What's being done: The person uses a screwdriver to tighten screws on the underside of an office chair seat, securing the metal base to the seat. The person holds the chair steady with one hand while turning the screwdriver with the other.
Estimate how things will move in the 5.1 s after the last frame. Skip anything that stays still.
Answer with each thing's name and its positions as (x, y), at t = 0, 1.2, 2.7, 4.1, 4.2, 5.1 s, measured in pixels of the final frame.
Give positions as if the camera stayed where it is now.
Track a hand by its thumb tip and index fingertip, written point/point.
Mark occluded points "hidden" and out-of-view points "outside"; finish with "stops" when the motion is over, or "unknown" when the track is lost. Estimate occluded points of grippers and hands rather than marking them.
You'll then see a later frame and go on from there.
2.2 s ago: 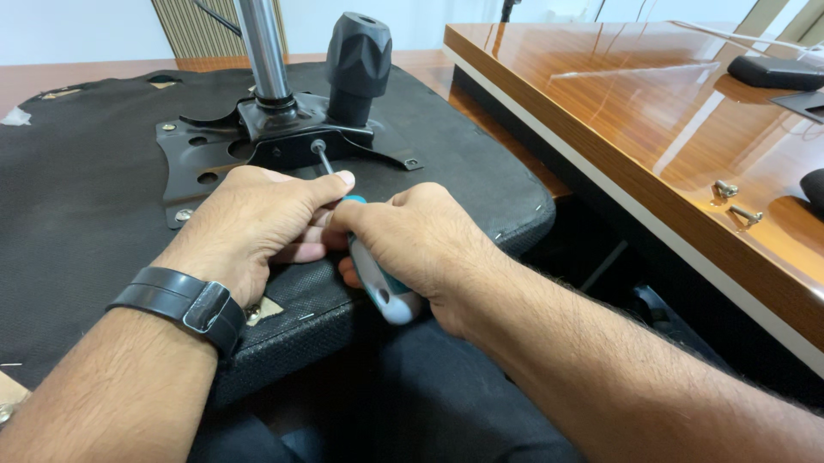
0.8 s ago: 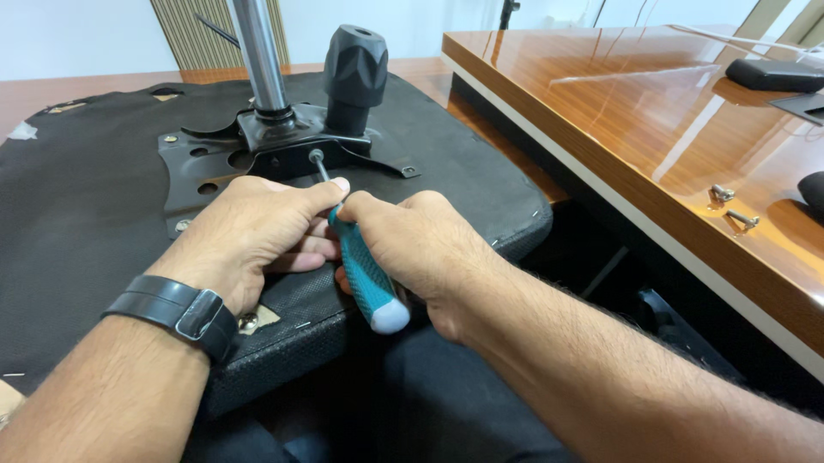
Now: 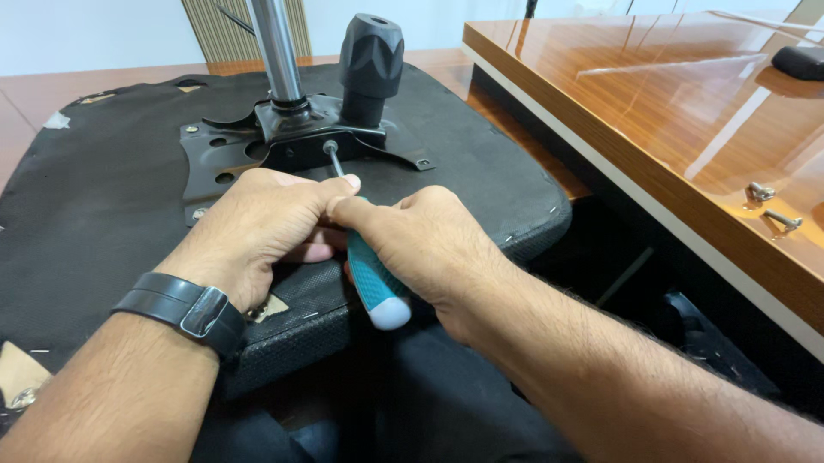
right hand: (335, 207)/(353, 264) (348, 221)/(349, 266) (339, 220)/(349, 263) (351, 211)/(358, 260) (342, 220)/(355, 266) (401, 137)/(432, 152)

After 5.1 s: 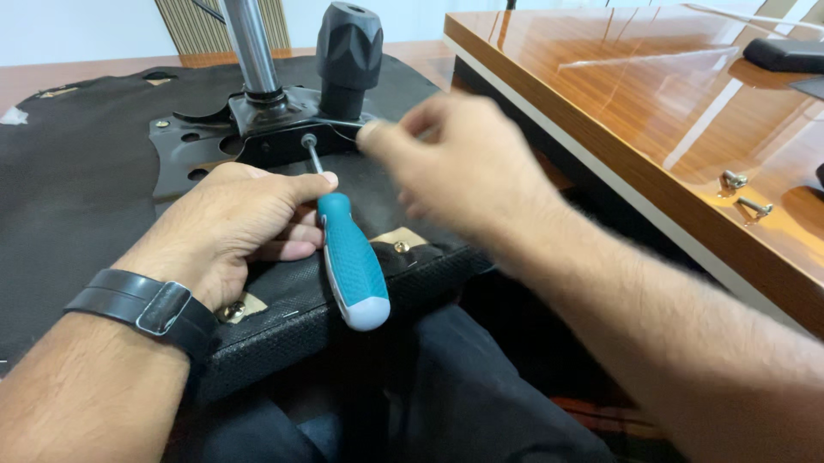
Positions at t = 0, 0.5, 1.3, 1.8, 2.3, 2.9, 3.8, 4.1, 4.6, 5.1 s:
teal and grey screwdriver: (344, 237) (349, 240) (359, 237) (358, 235) (357, 233) stops
left hand: (326, 183)/(327, 211) (331, 177)/(326, 212) (334, 175)/(336, 213) (331, 176)/(330, 210) (338, 177)/(336, 208) (328, 176)/(330, 204) (328, 171)/(328, 199) (337, 163)/(331, 199) stops
right hand: (377, 128)/(411, 143) (310, 221)/(357, 252) (345, 197)/(349, 244) (332, 207)/(340, 248) (331, 202)/(336, 242) (402, 75)/(393, 107) (400, 74)/(423, 119) (309, 212)/(343, 244) (339, 191)/(351, 231) (321, 200)/(330, 242)

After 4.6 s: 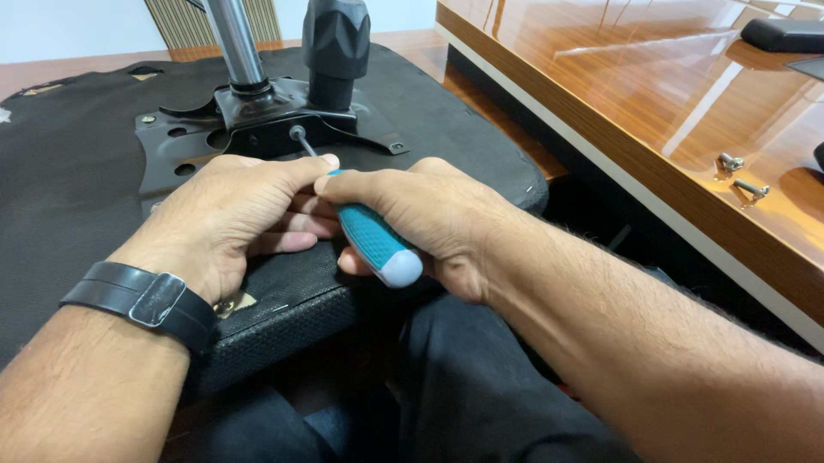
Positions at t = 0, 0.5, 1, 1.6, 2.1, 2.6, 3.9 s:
left hand: (328, 164)/(330, 199) (333, 160)/(331, 202) (331, 160)/(332, 202) (332, 169)/(331, 204) (332, 161)/(333, 206) (331, 160)/(331, 208) (337, 166)/(332, 216)
right hand: (333, 182)/(345, 223) (314, 191)/(325, 234) (318, 186)/(342, 234) (330, 187)/(342, 236) (329, 187)/(343, 235) (334, 186)/(341, 236) (325, 198)/(334, 239)

